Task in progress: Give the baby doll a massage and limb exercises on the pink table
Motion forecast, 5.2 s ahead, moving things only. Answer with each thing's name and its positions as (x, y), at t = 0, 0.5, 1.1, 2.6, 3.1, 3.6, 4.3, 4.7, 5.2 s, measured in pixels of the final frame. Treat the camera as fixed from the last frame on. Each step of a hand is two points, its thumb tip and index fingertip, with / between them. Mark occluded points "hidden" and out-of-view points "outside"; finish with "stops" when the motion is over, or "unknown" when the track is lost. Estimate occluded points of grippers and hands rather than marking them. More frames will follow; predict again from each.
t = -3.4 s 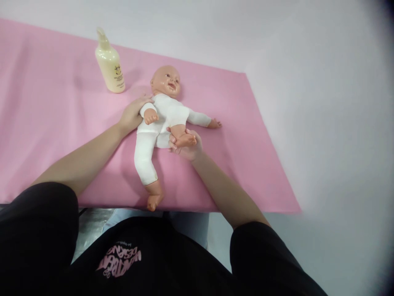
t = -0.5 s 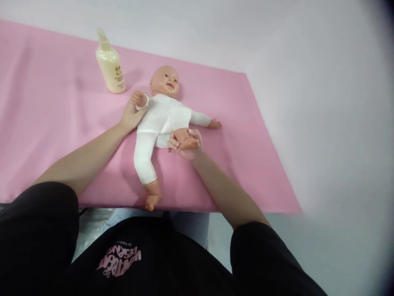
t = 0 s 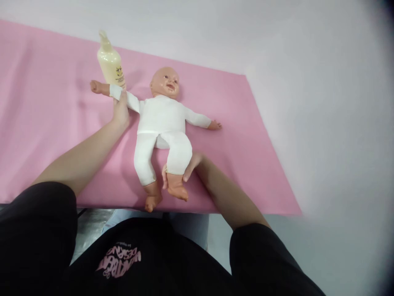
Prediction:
right hand: (187, 181)/(165, 182) (186, 180)/(178, 179) (185, 125)/(177, 135) unknown

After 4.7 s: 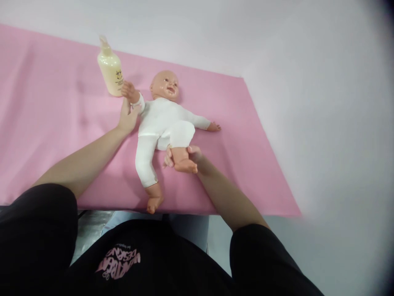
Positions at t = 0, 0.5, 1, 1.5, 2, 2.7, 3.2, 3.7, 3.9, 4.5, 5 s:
right hand: (189, 146)/(171, 157) (177, 183)/(156, 182) (179, 181)/(160, 182) (201, 145)/(183, 158) (185, 120)/(178, 137) (192, 153)/(171, 164) (188, 191)/(169, 191) (193, 171)/(175, 177) (196, 143)/(179, 156) (181, 129)/(171, 142) (175, 159)/(174, 156)

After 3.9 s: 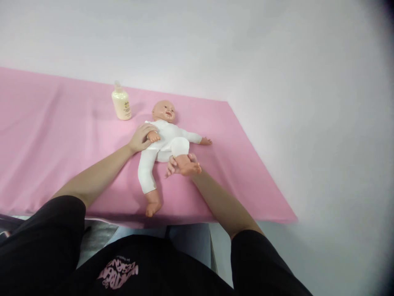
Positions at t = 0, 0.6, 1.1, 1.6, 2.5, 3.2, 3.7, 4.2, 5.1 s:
left hand: (153, 141)/(157, 132) (152, 138)/(157, 130) (133, 117)/(131, 115) (139, 124)/(134, 121) (144, 123)/(139, 118) (140, 121)/(135, 118) (142, 122)/(137, 119) (144, 124)/(140, 119) (154, 144)/(155, 132)
right hand: (190, 154)/(176, 165) (178, 144)/(170, 155) (174, 169)/(173, 166) (175, 169)/(171, 166) unknown

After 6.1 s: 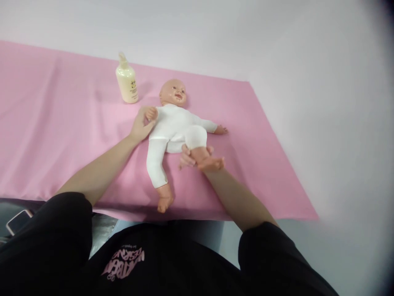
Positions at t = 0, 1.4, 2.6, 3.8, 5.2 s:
left hand: (157, 120)/(154, 109) (159, 124)/(159, 109) (145, 109)/(149, 103) (139, 106)/(144, 99) (145, 109)/(145, 103)

